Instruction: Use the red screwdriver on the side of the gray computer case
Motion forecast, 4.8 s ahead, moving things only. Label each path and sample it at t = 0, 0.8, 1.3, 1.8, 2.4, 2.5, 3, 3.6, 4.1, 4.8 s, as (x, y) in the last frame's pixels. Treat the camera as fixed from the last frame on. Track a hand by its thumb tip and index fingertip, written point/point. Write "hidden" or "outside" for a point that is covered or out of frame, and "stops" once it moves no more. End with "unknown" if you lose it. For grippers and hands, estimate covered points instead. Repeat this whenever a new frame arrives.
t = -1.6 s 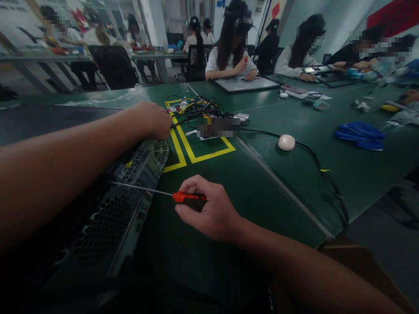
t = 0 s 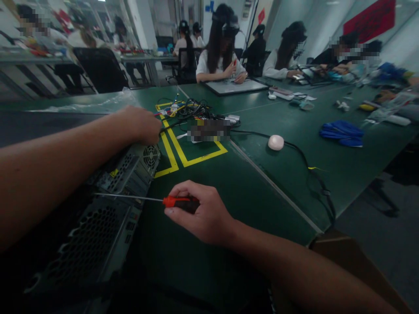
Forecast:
right hand: (163, 213)/(166, 204) (163, 214)/(167, 205) (159, 217)/(166, 205) (161, 215)/(167, 202) (163, 216)/(169, 200) (164, 216)/(170, 199) (163, 215)/(168, 204) (162, 212)/(166, 204) (159, 220)/(167, 205) (161, 217)/(167, 207)

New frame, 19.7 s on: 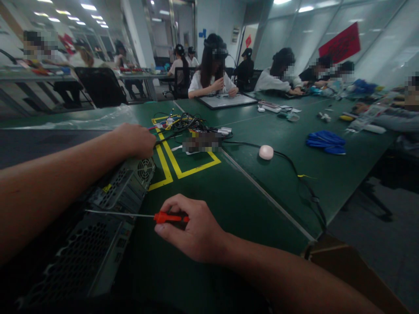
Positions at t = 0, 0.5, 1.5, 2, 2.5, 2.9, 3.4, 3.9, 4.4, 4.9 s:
right hand: (152, 231)/(159, 219) (153, 229)/(157, 218) (152, 231)/(158, 218) (151, 231)/(158, 219) (149, 234)/(158, 219) (151, 232)/(158, 218) (154, 220)/(154, 219) (153, 230)/(160, 219) stops

